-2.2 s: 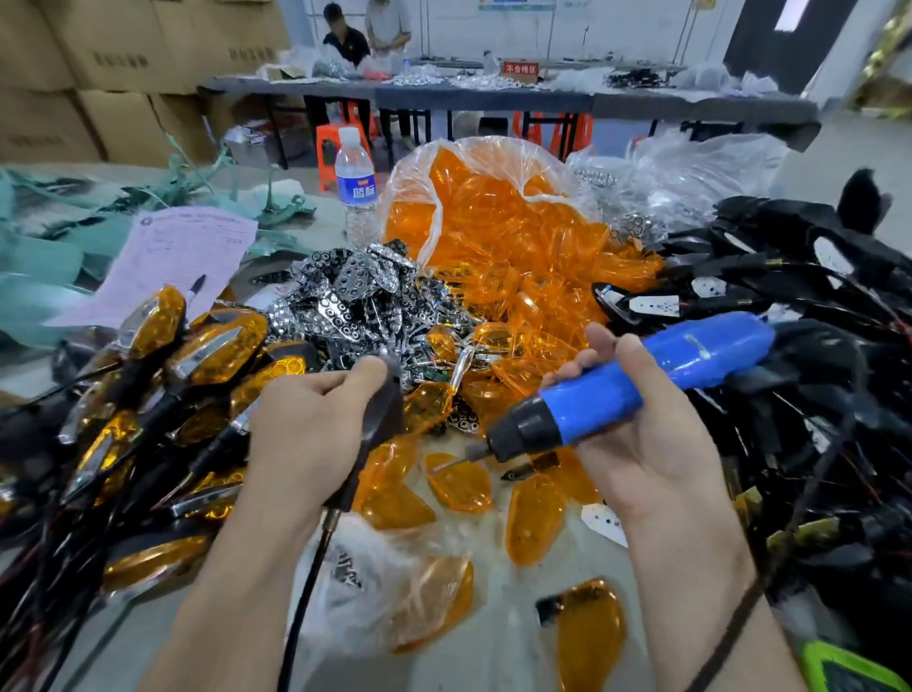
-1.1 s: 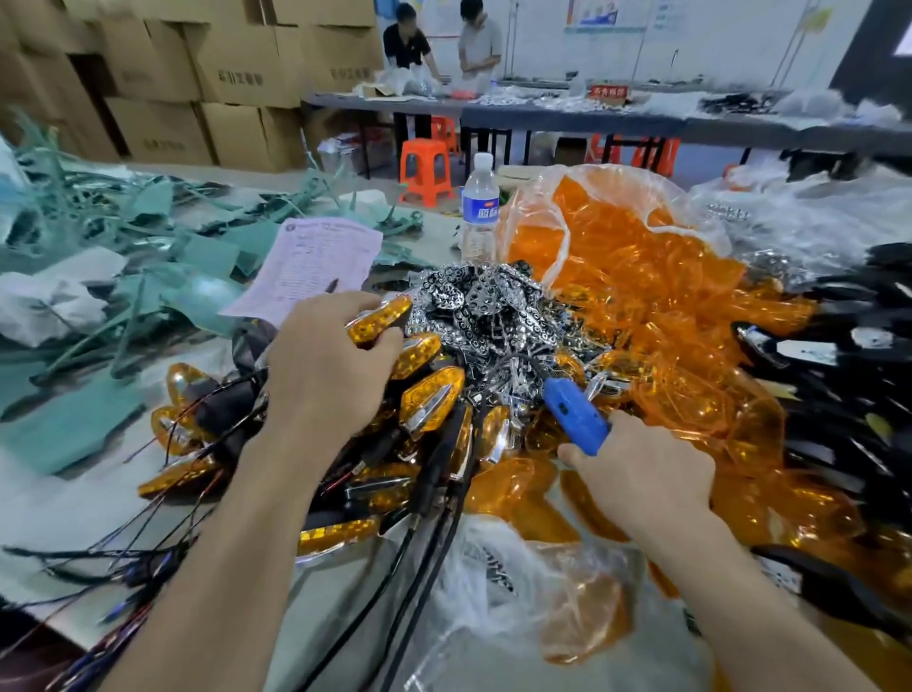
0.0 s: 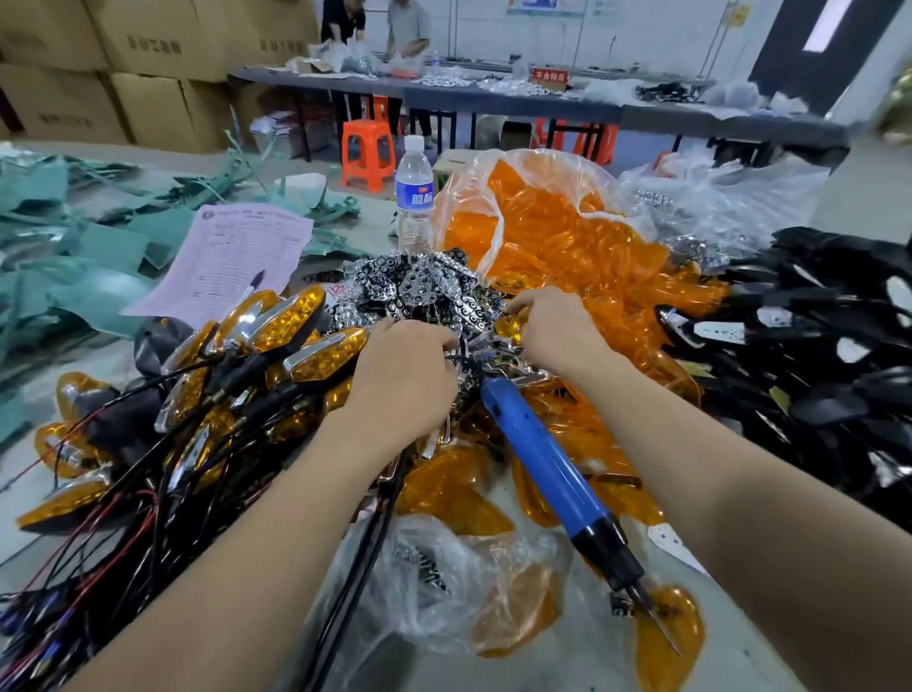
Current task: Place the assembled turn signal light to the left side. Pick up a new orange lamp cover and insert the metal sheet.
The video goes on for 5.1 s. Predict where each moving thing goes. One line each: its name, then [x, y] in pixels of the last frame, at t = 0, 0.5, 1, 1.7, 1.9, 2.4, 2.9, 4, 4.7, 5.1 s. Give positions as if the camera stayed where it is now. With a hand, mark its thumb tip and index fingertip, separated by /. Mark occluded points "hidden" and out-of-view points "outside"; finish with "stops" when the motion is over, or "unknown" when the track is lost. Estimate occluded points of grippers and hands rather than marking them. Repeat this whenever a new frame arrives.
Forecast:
blue electric screwdriver: [559, 482] [559, 482] [559, 482] [559, 482] [559, 482] [559, 482] [559, 482] [559, 482] [575, 488] [587, 445]
orange lamp cover: hidden [516, 387] [457, 415] [517, 419] [529, 414] [555, 423] [546, 416] [560, 422] [546, 504] [570, 520]
chrome metal strip: hidden hidden hidden [564, 357] [599, 368] [579, 418] [572, 427] [576, 438] [559, 526] [585, 539]
left hand: [445, 350]/[454, 333] [500, 349]/[519, 340] [422, 359]/[484, 381] [513, 400]/[507, 376] [529, 400]/[530, 368] [564, 420]/[548, 381] [570, 429]/[560, 392] [556, 414]/[552, 384] [557, 494]/[580, 470] [584, 556]/[598, 500]
right hand: [541, 326]/[509, 314] [507, 410]/[482, 360] [511, 352]/[526, 354] [572, 353]/[580, 349] [617, 369]/[611, 356] [574, 436]/[586, 413] [570, 451]/[571, 428] [573, 450]/[571, 447] [552, 554]/[559, 425] [635, 484]/[604, 432]

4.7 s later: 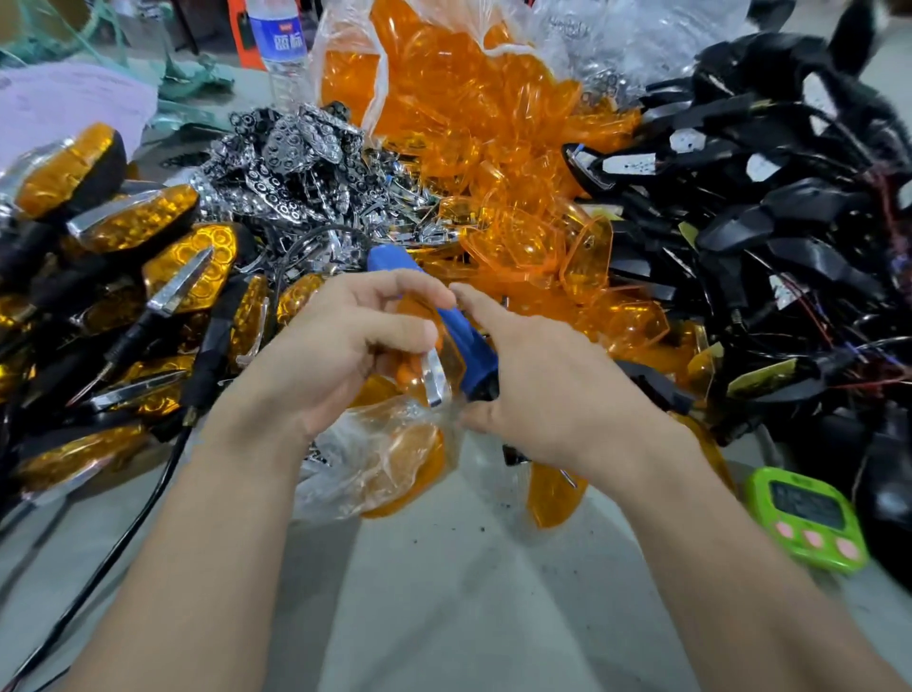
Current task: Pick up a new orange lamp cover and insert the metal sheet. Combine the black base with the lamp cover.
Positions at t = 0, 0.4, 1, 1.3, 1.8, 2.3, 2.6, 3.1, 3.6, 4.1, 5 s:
blue electric screwdriver: [462, 340] [478, 296] [473, 332] [477, 331] [459, 309] stops
orange lamp cover: [423, 357] [459, 375] [468, 386] [493, 417] [505, 447] stops
chrome metal strip: [433, 375] [471, 389] [491, 403] [515, 422] [522, 445] stops
black lamp base with white board and cable: hidden hidden hidden hidden hidden hidden hidden hidden [619, 247] [474, 257] [451, 258]
left hand: [433, 343]/[455, 313] [472, 407]/[484, 347] [477, 395]/[476, 359] [502, 416]/[511, 380] [478, 354]/[489, 355] [462, 280]/[480, 263] [491, 265]/[510, 247] [482, 278]/[495, 242] [486, 283]/[496, 244] [471, 252]/[483, 217] [454, 252]/[471, 238]
right hand: [442, 411]/[442, 276] [534, 333]/[499, 283] [537, 389]/[484, 320] [561, 364]/[514, 321] [715, 318]/[681, 257] [729, 275]/[711, 187] [712, 216]/[694, 202] [596, 246]/[574, 250] [625, 250]/[605, 237] [487, 258]/[476, 236] [464, 261]/[460, 297]

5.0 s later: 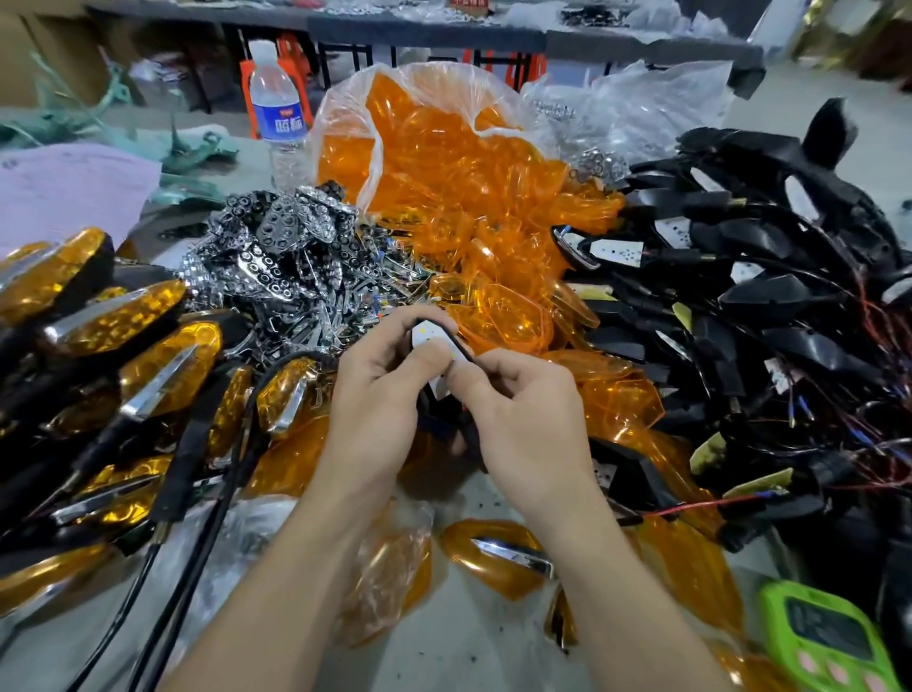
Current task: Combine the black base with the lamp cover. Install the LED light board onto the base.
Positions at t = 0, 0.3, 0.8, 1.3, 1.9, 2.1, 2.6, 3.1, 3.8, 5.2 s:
black lamp base with white board and cable: [437, 357] [446, 353] [371, 342] [329, 336] [333, 334] [333, 337] [382, 344] [396, 351] [398, 353] [398, 379]
perforated chrome LED reflector plate: hidden hidden hidden hidden [338, 274] [335, 258] [432, 353] [464, 333] [440, 380] [400, 365]
left hand: [441, 350]/[458, 336] [448, 345]/[476, 348] [368, 322]/[391, 321] [322, 321]/[337, 330] [321, 325]/[339, 331] [323, 324]/[340, 330] [394, 334]/[415, 336] [400, 337]/[416, 344] [397, 342]/[402, 369] [396, 333]/[425, 332]
right hand: [451, 360]/[448, 397] [458, 356]/[455, 386] [423, 299]/[441, 361] [307, 260]/[329, 273] [355, 254]/[369, 265] [383, 262]/[390, 265] [451, 336]/[436, 304] [485, 330]/[494, 328] [455, 382]/[450, 376] [420, 379]/[419, 369]

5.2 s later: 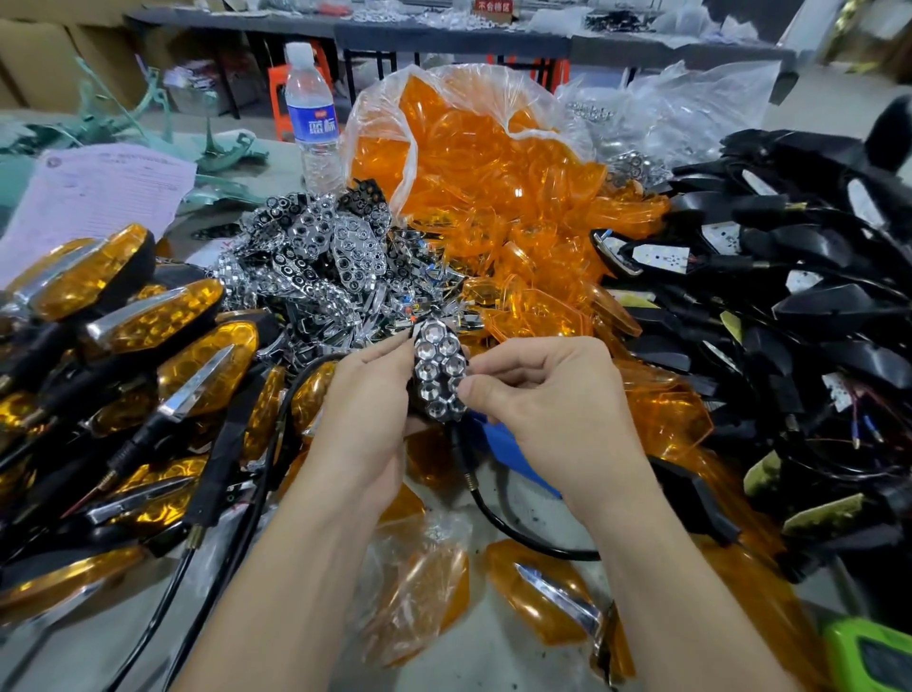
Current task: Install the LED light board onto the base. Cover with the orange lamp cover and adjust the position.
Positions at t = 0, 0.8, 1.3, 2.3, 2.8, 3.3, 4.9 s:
orange lamp cover: [542, 591] [542, 591] [542, 591] [542, 591] [542, 591] [542, 591] [476, 384]
chrome metal strip: [559, 598] [559, 598] [559, 598] [559, 598] [559, 598] [559, 598] [492, 399]
black lamp base with white board and cable: [436, 385] [439, 383] [450, 379] [449, 391] [444, 388] [443, 388] [463, 402]
left hand: [435, 337]/[465, 337] [446, 332]/[457, 322] [430, 323]/[466, 316] [429, 321]/[470, 332] [423, 319]/[460, 333] [442, 333]/[468, 354] [459, 347]/[487, 346]
right hand: [459, 385]/[460, 375] [460, 367]/[476, 370] [465, 362]/[461, 331] [461, 376]/[459, 352] [439, 378]/[430, 349] [457, 368]/[478, 399] [444, 399]/[480, 341]

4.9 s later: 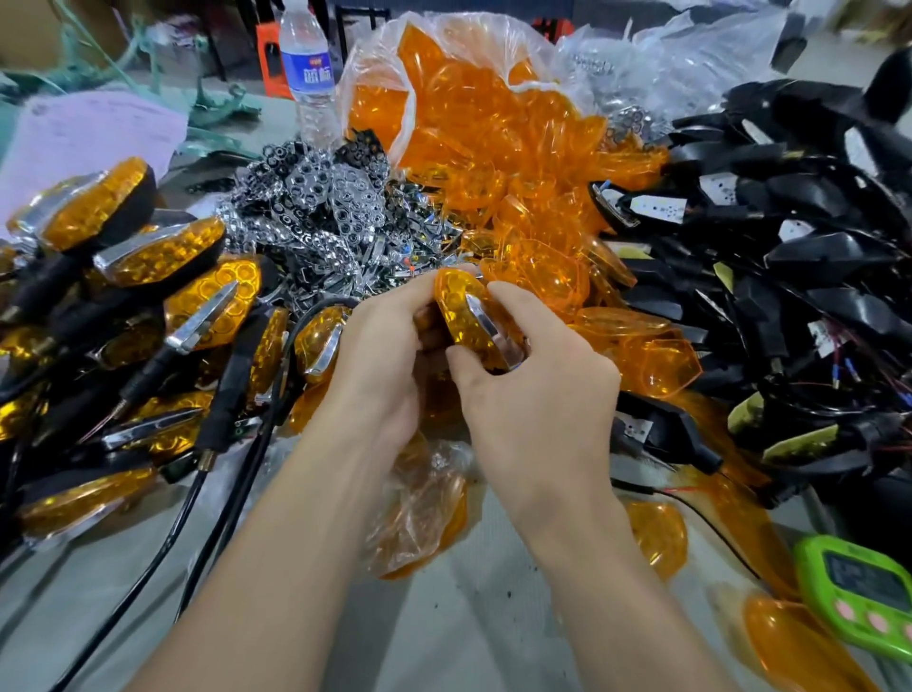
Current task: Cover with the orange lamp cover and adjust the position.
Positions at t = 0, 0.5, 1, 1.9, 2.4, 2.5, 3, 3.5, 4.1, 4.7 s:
orange lamp cover: [477, 320] [481, 327] [499, 319] [501, 314] [487, 311] [491, 310] [476, 308] [472, 301] [456, 324] [461, 321]
chrome metal strip: [493, 331] [487, 333] [515, 328] [517, 324] [506, 322] [509, 320] [491, 312] [479, 315] [472, 372] [475, 352]
black lamp base with white board and cable: [465, 337] [460, 339] [474, 311] [473, 303] [459, 322] [463, 321] [447, 319] [508, 287] [489, 321] [498, 307]
left hand: [461, 285]/[488, 285] [454, 287]/[478, 281] [482, 323]/[501, 269] [481, 313]/[492, 269] [468, 285]/[478, 259] [473, 287]/[480, 256] [436, 248]/[481, 271] [445, 256]/[458, 231] [457, 268]/[494, 298] [435, 231]/[546, 272]

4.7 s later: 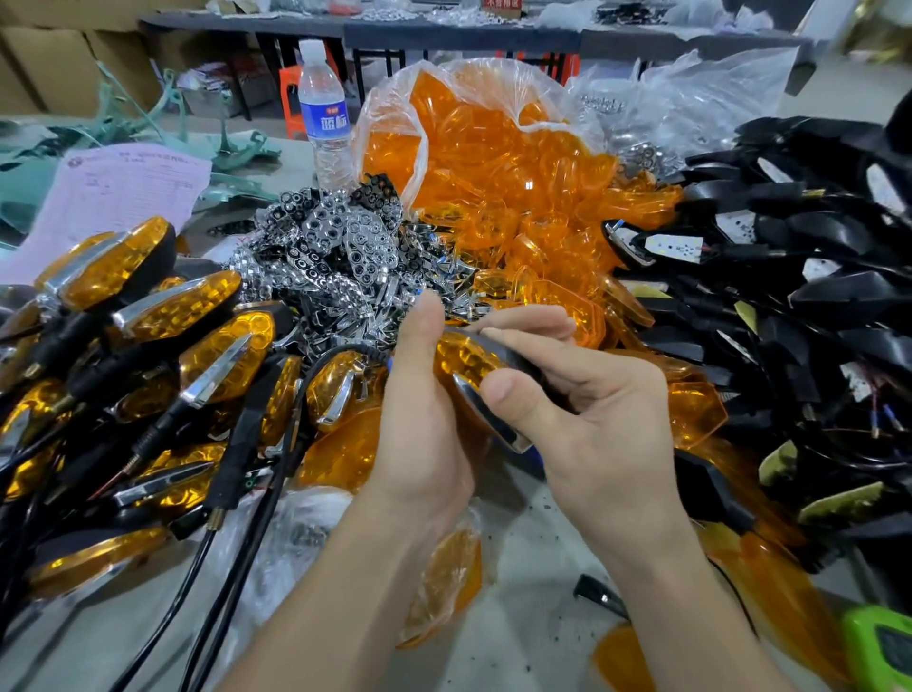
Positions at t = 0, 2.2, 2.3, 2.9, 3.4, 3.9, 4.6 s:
orange lamp cover: [473, 380] [578, 375] [584, 373] [593, 374] [560, 364] [572, 346] [567, 343]
chrome metal strip: [487, 412] hidden hidden hidden [557, 383] [573, 329] hidden
black lamp base with white board and cable: [510, 365] [569, 349] [574, 347] [572, 353] [545, 339] [571, 375] [565, 375]
left hand: [446, 294]/[559, 326] [560, 404]/[552, 315] [563, 397]/[556, 316] [547, 371]/[556, 326] [525, 362]/[543, 330] [560, 397]/[560, 314] [559, 403]/[540, 319]
right hand: [487, 379]/[488, 330] [562, 388]/[561, 319] [579, 384]/[576, 318] [563, 387]/[565, 330] [599, 344]/[563, 330] [628, 301]/[578, 341] [602, 314]/[568, 351]

